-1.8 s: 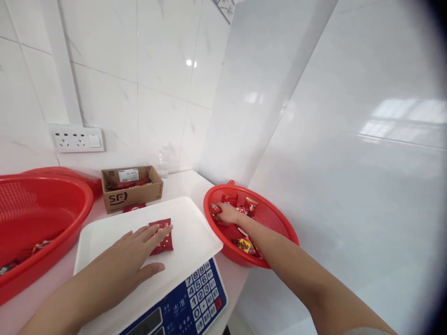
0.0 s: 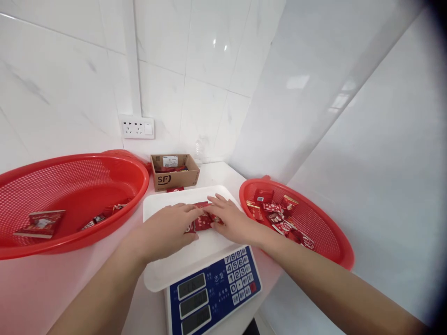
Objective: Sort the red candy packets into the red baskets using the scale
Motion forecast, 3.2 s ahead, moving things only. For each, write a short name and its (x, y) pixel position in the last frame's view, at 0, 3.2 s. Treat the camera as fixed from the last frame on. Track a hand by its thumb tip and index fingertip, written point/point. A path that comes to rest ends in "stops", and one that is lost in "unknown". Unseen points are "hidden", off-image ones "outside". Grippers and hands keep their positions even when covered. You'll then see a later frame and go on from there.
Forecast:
right hand: (214, 224)/(199, 211) (269, 197)/(263, 190)

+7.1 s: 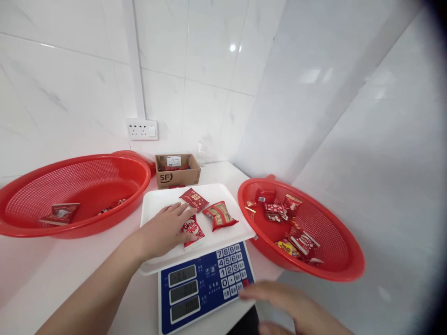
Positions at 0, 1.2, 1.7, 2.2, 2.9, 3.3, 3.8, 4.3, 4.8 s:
red and gold snack packet: (220, 216) (203, 219) (207, 226) (204, 223) (208, 221) (207, 222) (208, 223) (204, 224) (203, 226)
red candy packet with white round logo: (191, 231) (191, 228) (192, 227) (193, 229) (189, 224) (190, 225) (187, 223) (183, 223) (179, 223)
left hand: (197, 234)/(197, 210) (191, 227)/(194, 212) (177, 214)/(186, 211) (187, 232)/(200, 218) (186, 223)/(190, 217) (189, 231)/(191, 212) (192, 234)/(194, 214) (200, 253)/(207, 218) (184, 232)/(186, 206)

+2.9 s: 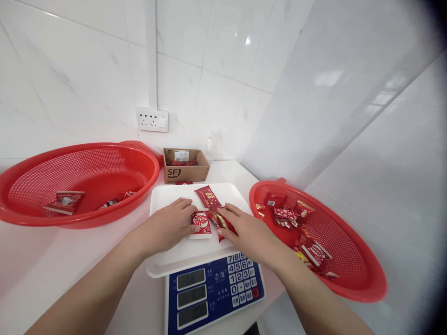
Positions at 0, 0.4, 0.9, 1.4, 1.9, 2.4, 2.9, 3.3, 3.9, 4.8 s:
red and gold snack packet: (223, 224) (221, 224) (221, 226) (215, 226) (214, 228) (217, 230) (218, 231) stops
red candy packet with white round logo: (200, 224) (201, 226) (198, 224) (194, 223) (189, 222) (194, 227) (195, 219) (194, 221) (195, 220) (192, 214)
small red and white candy packet: (182, 202) (182, 202) (182, 202) (182, 202) hidden hidden hidden (188, 206) (193, 203) (198, 211)
left hand: (198, 224)/(201, 217) (200, 233)/(201, 212) (205, 237)/(205, 214) (214, 258)/(219, 220) (196, 233)/(197, 205) (195, 226)/(197, 203) (199, 229)/(201, 209) (193, 209)/(193, 200) (187, 206)/(194, 198) (196, 223)/(196, 212)
right hand: (219, 228)/(215, 211) (215, 239)/(211, 214) (215, 233)/(211, 214) (218, 204)/(207, 196) (215, 220)/(210, 206) (227, 236)/(216, 214) (220, 228)/(210, 217) (243, 246)/(240, 225) (250, 257)/(246, 235) (256, 257)/(250, 237)

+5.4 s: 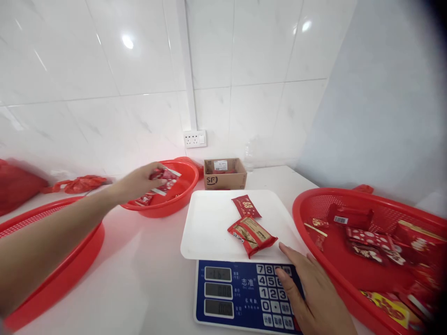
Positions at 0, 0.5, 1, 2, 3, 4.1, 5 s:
dark red double-happiness candy packet: (246, 207) (246, 207) (246, 207) (245, 207) (236, 219) (247, 220) (248, 223)
red and gold snack packet: (252, 235) (252, 235) (252, 235) (219, 207) (234, 200) (234, 206) (231, 212)
right hand: (281, 269)/(280, 248) (279, 271)/(278, 248) (270, 257)/(269, 235) (243, 221)/(240, 206) (238, 210)/(233, 207) (250, 214)/(245, 211) (239, 226)/(242, 211)

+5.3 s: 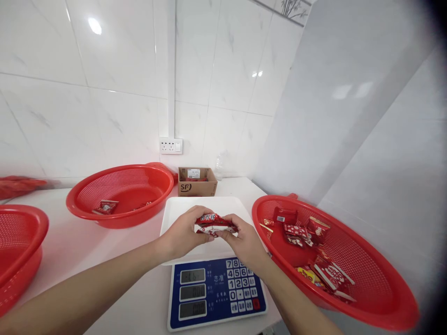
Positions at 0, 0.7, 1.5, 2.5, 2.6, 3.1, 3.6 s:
dark red double-happiness candy packet: (218, 230) (218, 230) (217, 233) (214, 237) (211, 244) (216, 250) (209, 254)
red and gold snack packet: (210, 220) (204, 220) (202, 216) (198, 218) (203, 221) (203, 228) (197, 232)
left hand: (216, 238)/(217, 219) (221, 236)/(213, 230) (204, 208)/(207, 212) (209, 213)/(209, 216) (208, 212)/(213, 217) (212, 230)/(212, 225) (209, 234)/(210, 230)
right hand: (217, 229)/(216, 224) (216, 229)/(214, 224) (220, 226)/(215, 216) (218, 234)/(213, 229) (216, 236)/(210, 232) (219, 243)/(209, 241) (218, 247)/(204, 246)

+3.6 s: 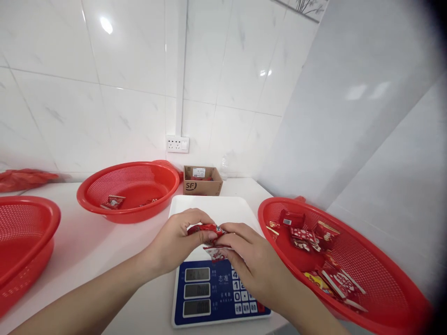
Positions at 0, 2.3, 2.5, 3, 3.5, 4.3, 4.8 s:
dark red packet with barcode: (292, 219) (292, 219) (292, 219) (292, 219) (287, 218) (281, 230) hidden
left hand: (217, 233)/(217, 229) (227, 239)/(229, 216) (222, 235)/(227, 214) (211, 235)/(220, 214) (210, 238)/(220, 217) (213, 243)/(222, 222) (213, 243)/(223, 222)
right hand: (226, 246)/(211, 245) (310, 270)/(300, 245) (306, 274)/(296, 246) (288, 229)/(287, 225) (285, 218)/(285, 212) (287, 263)/(278, 248) (275, 237)/(272, 226)

